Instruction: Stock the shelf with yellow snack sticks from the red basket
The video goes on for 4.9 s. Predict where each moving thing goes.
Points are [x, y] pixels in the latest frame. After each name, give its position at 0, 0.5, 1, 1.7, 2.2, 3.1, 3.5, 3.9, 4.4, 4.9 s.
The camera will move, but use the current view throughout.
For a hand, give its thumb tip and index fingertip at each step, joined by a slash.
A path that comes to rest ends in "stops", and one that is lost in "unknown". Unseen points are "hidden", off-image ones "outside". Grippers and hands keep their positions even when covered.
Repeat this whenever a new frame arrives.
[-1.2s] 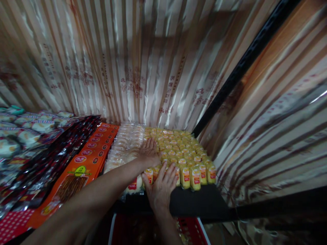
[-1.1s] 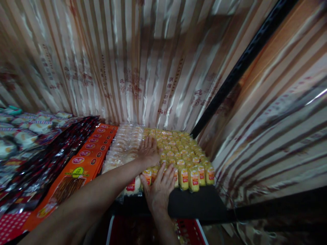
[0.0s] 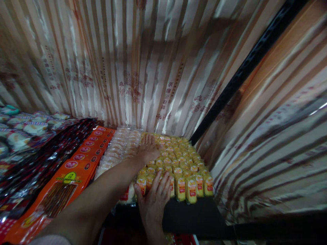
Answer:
left hand: [161, 146]/[154, 138] [166, 148]/[159, 141] [165, 157]/[160, 147] [151, 166]/[151, 154] [144, 199]/[144, 199] [149, 199]/[153, 192] [173, 172]/[171, 159] [177, 169]/[173, 157] [181, 164]/[176, 153] [180, 163]/[174, 152]
right hand: [136, 184]/[161, 172] [136, 184]/[161, 172] [138, 183]/[164, 173] [139, 184]/[165, 173] [154, 189]/[159, 182] [164, 200]/[178, 183] [161, 194]/[185, 179] [165, 188]/[189, 177] [164, 188]/[189, 177] unknown

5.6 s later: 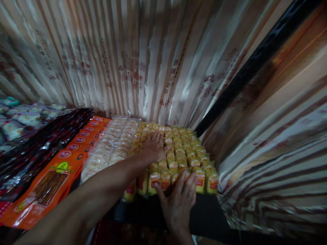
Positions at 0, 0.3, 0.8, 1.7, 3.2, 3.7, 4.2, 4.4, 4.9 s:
yellow snack stick packet: [213, 184] [213, 184] [213, 184] [213, 184] [215, 183] [207, 173] [206, 176] [204, 174] [207, 174]
left hand: [170, 146]/[162, 135] [171, 143]/[165, 134] [170, 141]/[162, 133] [170, 134]/[163, 128] [202, 174]/[198, 160] [200, 194]/[203, 177] [195, 198]/[203, 185] [191, 195]/[200, 181] [192, 197]/[199, 184]
right hand: [157, 184]/[186, 172] [157, 184]/[187, 172] [157, 184]/[187, 172] [158, 184]/[187, 172] [214, 184]/[225, 178] [207, 179]/[215, 173] [203, 175]/[212, 171] [202, 175]/[210, 170] [205, 176]/[209, 171]

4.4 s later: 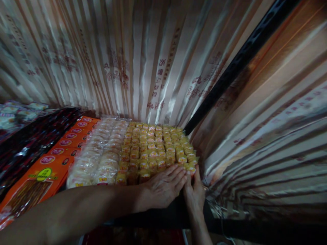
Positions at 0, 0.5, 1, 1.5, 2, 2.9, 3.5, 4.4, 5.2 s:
left hand: [179, 191]/[187, 177] [180, 194]/[186, 181] [165, 213]/[171, 195] [173, 204]/[174, 196] [171, 211]/[172, 204] [148, 208]/[152, 200] [128, 201]/[134, 194] [146, 212]/[151, 203] [177, 204]/[179, 196]

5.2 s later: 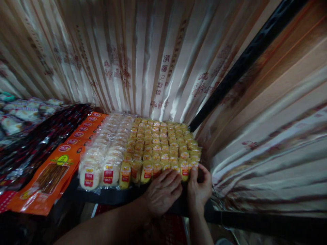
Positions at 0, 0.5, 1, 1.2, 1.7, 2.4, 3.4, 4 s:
yellow snack stick packet: [194, 168] [194, 169] [192, 162] [189, 170] [190, 164] stops
left hand: [178, 193]/[181, 187] [183, 189]/[186, 179] [183, 186]/[187, 177] [183, 188]/[186, 179] [182, 184]/[186, 176] [182, 186]/[186, 176] stops
right hand: [195, 168]/[198, 165] [203, 173]/[205, 168] [197, 162]/[197, 155] [186, 146]/[184, 142] [195, 137]/[194, 136] [196, 138]/[194, 137] [201, 131]/[189, 129] [190, 132]/[183, 129]

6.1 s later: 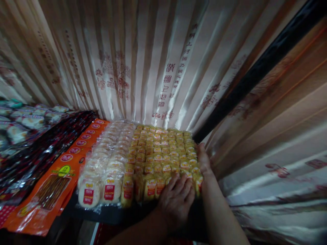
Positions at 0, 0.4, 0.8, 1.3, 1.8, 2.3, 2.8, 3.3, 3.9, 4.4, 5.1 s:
yellow snack stick packet: [198, 185] [198, 185] [198, 185] [198, 185] [202, 185] [199, 177] [197, 176] [199, 178] [199, 183] stops

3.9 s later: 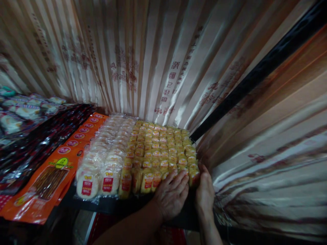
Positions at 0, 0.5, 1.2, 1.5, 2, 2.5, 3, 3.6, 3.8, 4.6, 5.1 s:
left hand: [186, 194]/[188, 185] [186, 194]/[188, 184] [186, 193]/[188, 186] [185, 193]/[187, 187] [185, 192]/[186, 186] [191, 199]/[189, 196] outside/[126, 242] outside outside/[110, 233] [116, 213]/[127, 196] [118, 212]/[129, 196]
right hand: [206, 173]/[202, 164] [204, 154]/[187, 148] [206, 145]/[191, 141] [198, 140]/[184, 137] [196, 136]/[183, 135] [222, 162]/[212, 152] [175, 199]/[175, 185] [152, 227]/[149, 203] [135, 217]/[130, 194] [133, 208]/[130, 185] [133, 212]/[131, 185]

